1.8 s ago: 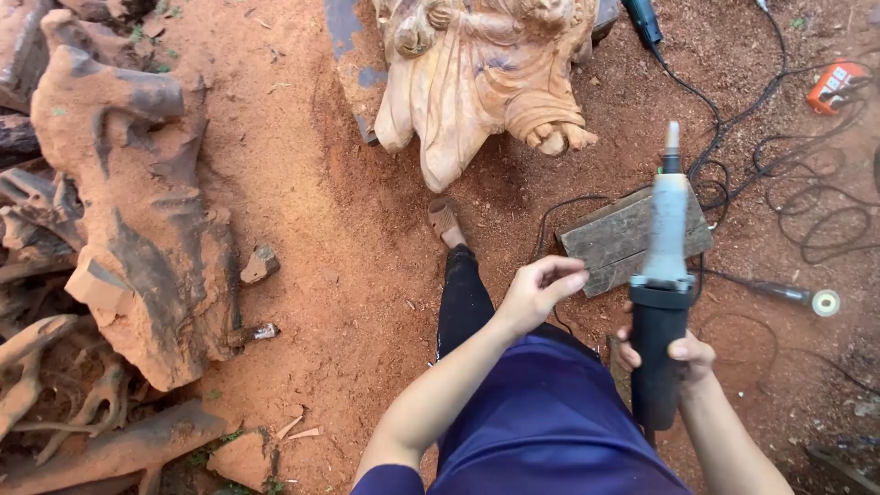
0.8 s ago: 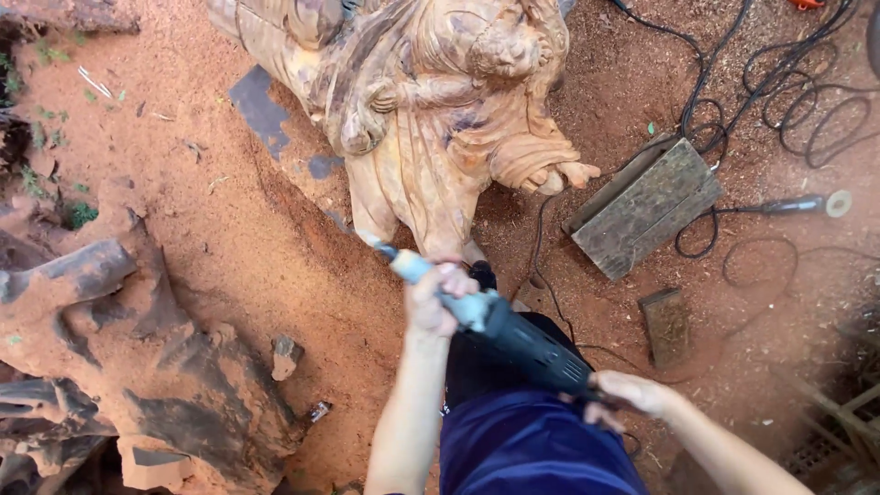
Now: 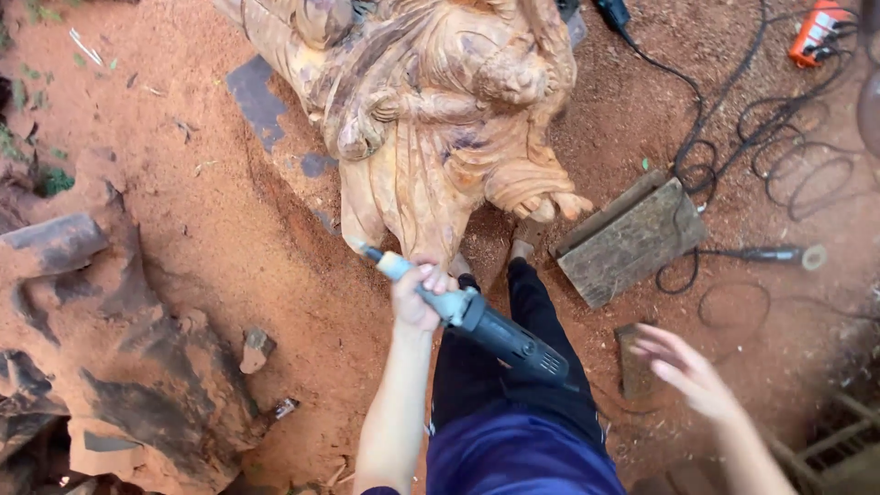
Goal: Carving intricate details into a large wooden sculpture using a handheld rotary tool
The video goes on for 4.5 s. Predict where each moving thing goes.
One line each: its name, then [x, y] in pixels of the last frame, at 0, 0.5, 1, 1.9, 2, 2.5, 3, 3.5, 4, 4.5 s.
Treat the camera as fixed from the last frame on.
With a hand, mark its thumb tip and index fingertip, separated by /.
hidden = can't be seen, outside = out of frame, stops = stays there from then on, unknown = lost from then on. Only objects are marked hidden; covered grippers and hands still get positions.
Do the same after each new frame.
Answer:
black and silver corded rotary carving tool: [470, 313] [470, 201] [454, 169] [505, 247] [518, 248] [488, 215] [482, 212] [482, 215] [498, 238] [498, 182]
left hand: [431, 268]/[427, 265] [442, 157]/[435, 158] [423, 135]/[418, 136] [500, 205]/[489, 201] [513, 208]/[502, 203] [478, 166]/[477, 165] [474, 162]/[474, 163] [474, 166]/[475, 167] [486, 190]/[485, 188] [467, 145]/[465, 148]
right hand: [653, 367]/[641, 330] [508, 246]/[508, 211] [485, 205]/[487, 172] [527, 307]/[520, 276] [540, 305]/[533, 271] [508, 271]/[518, 221] [500, 269]/[506, 217] [501, 272]/[506, 219] [522, 294]/[531, 244] [544, 231]/[531, 177]

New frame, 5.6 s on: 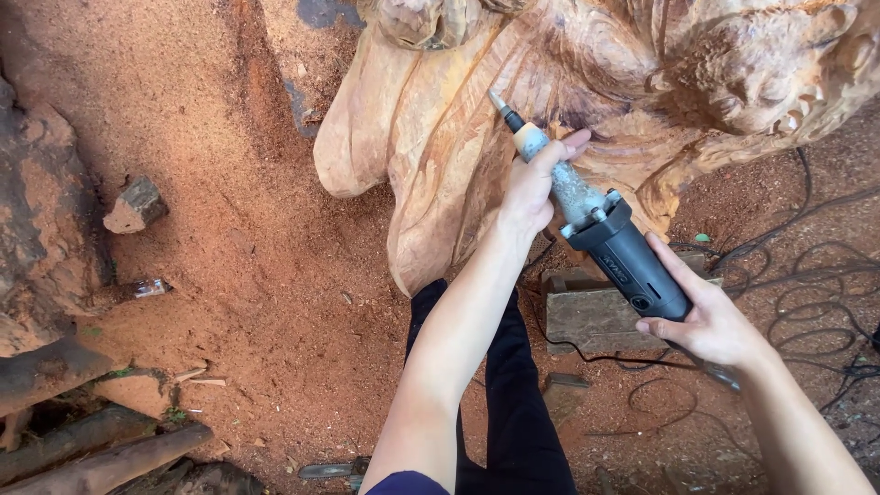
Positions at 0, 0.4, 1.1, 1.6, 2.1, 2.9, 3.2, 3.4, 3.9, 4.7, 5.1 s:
black and silver corded rotary carving tool: [598, 226] [596, 229] [612, 177] [596, 140] [599, 135] [650, 192] [667, 112] [652, 75] [663, 44] [653, 30] [653, 31]
left hand: [577, 152]/[584, 136] [565, 162]/[575, 140] [550, 83]/[564, 73] [531, 61]/[530, 70] [531, 60]/[529, 68] [583, 94]/[596, 86] [568, 43]/[586, 8] [553, 25]/[547, 34] outside outside outside
right hand: [641, 327]/[651, 236] [654, 321]/[648, 233] [717, 293]/[707, 197] [715, 243]/[698, 150] [726, 234]/[707, 143] [820, 342]/[782, 224] outside/[871, 101] [872, 139]/[841, 47] outside outside outside

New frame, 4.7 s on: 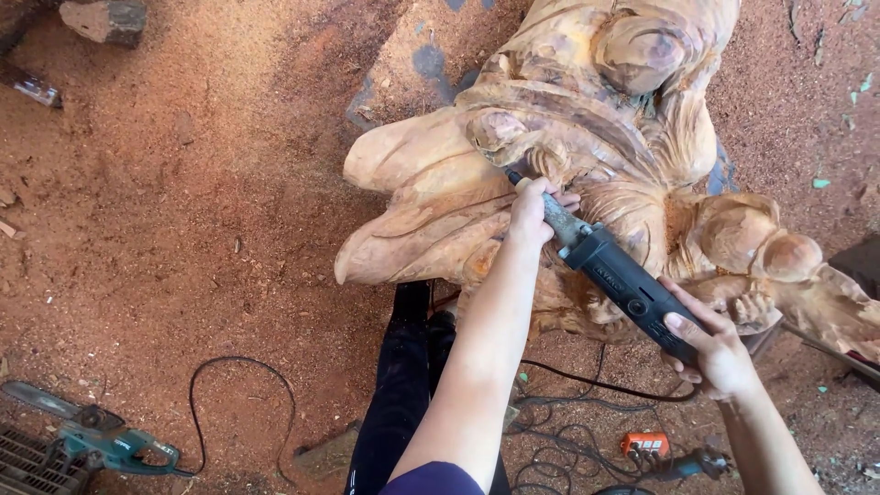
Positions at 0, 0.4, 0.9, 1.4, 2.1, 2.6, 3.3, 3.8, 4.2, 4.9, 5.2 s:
black and silver corded rotary carving tool: [587, 247] [587, 249] [589, 252] [618, 260] [616, 235] [611, 234] [607, 234] [601, 242] [600, 247] [596, 254] [558, 321]
left hand: [555, 189]/[555, 187] [556, 191]/[551, 187] [557, 191]/[551, 188] [575, 198]/[582, 185] [566, 182]/[568, 173] [563, 179]/[551, 179] [562, 179]/[551, 179] [565, 184]/[553, 181] [565, 186]/[557, 184] [568, 189]/[563, 184] [562, 247]/[578, 241]
right hand: [669, 320]/[665, 278] [668, 322]/[664, 280] [669, 325]/[665, 281] [707, 343]/[712, 291] [709, 300]/[701, 259] [705, 297]/[693, 253] [697, 299]/[690, 257] [685, 315]/[684, 273] [679, 322]/[681, 279] [667, 339]/[673, 296] [575, 447]/[608, 386]

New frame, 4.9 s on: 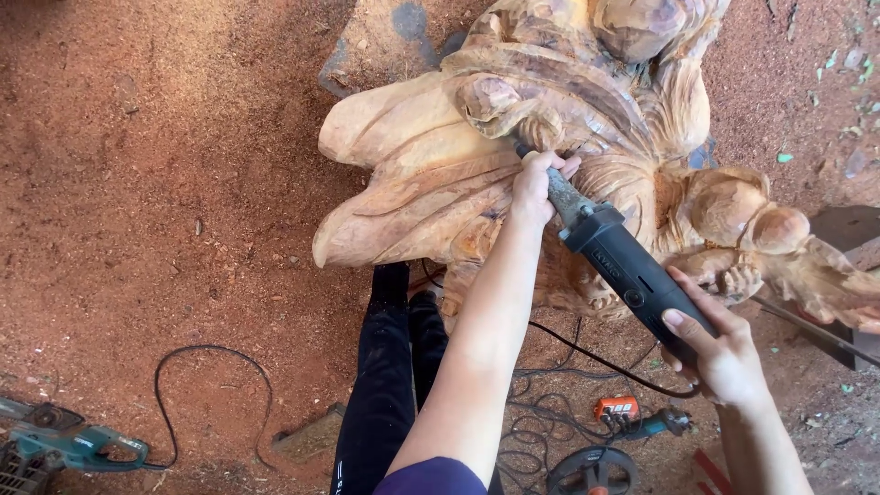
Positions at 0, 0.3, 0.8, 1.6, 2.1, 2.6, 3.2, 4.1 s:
black and silver corded rotary carving tool: [593, 230] [554, 299] [417, 263] [411, 225] [416, 222] [412, 249] [504, 256] [504, 249]
left hand: [561, 162]/[556, 158] [557, 224]/[572, 216] [468, 224]/[468, 224] [468, 190]/[458, 185] [468, 186]/[457, 177] [460, 207]/[454, 200] [497, 187]/[493, 188] [496, 182]/[489, 179]
right hand: [668, 315]/[672, 271] [574, 425]/[603, 362] [353, 328]/[378, 306] [342, 275]/[383, 253] [350, 278]/[386, 255] [349, 317]/[396, 290] [526, 339]/[544, 309] [532, 332]/[547, 304]

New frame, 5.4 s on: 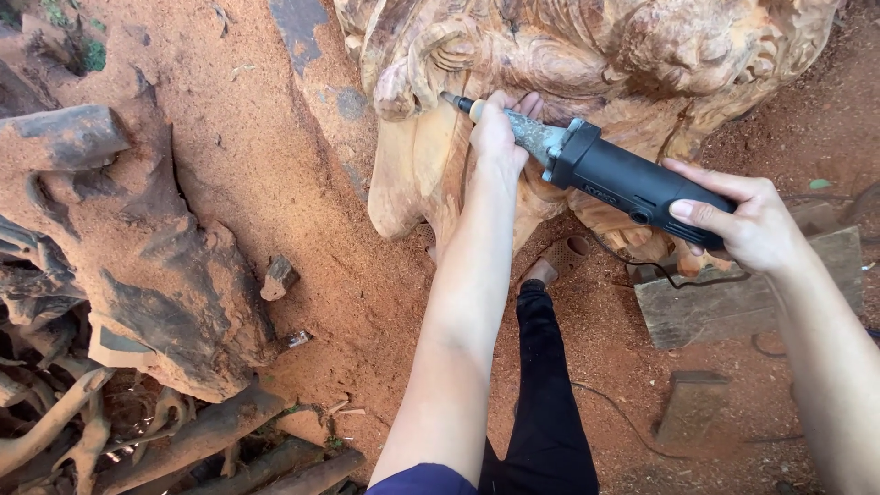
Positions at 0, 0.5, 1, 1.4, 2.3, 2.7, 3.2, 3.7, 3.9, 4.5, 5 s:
black and silver corded rotary carving tool: [573, 154] [577, 225] [433, 360] [351, 390] outside outside outside outside [457, 460] [423, 381] [423, 367]
left hand: [512, 103]/[504, 106] [548, 136]/[544, 127] [440, 287]/[442, 283] [363, 318]/[365, 315] outside outside outside [443, 431]/[444, 419] [465, 391]/[464, 381] [450, 326]/[444, 328] [450, 317]/[455, 316]
right hand: [678, 211]/[671, 166] [639, 320]/[655, 265] [472, 437]/[480, 388] [432, 446]/[437, 446] outside outside outside outside outside/[476, 484] [398, 450]/[421, 424] [394, 430]/[417, 405]

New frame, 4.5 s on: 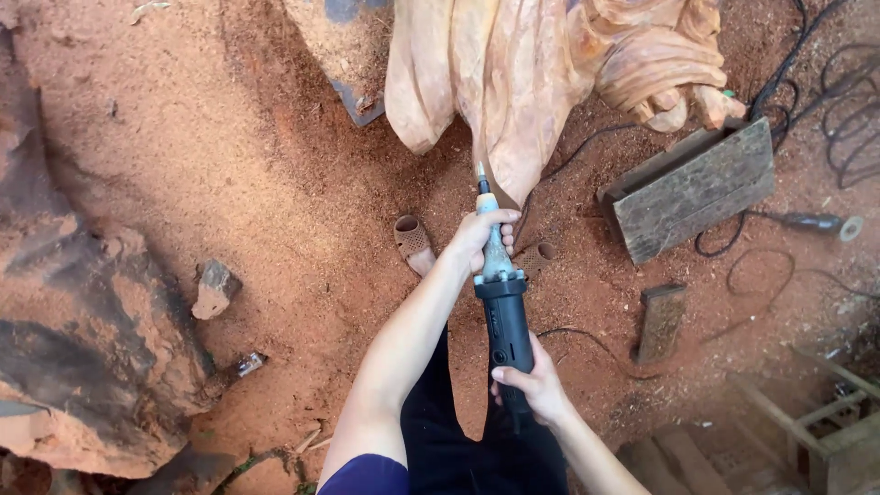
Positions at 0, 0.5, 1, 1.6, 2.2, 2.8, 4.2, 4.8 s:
black and silver corded rotary carving tool: [500, 287] [493, 275] [492, 273] [489, 268] [487, 267] [487, 261] [479, 253] [478, 243]
left hand: [519, 217]/[512, 221] [514, 210]/[516, 210] [512, 209]/[518, 209] [509, 207]/[517, 208] [508, 206]/[516, 207] [507, 202]/[516, 206] [502, 196]/[509, 200] [500, 188]/[508, 196]
right hand: [494, 372]/[504, 341] [478, 355]/[491, 324] [476, 353]/[492, 318] [471, 348]/[488, 315] [468, 345]/[485, 311] [470, 340]/[488, 305] [454, 327]/[479, 292] [450, 317]/[474, 286]

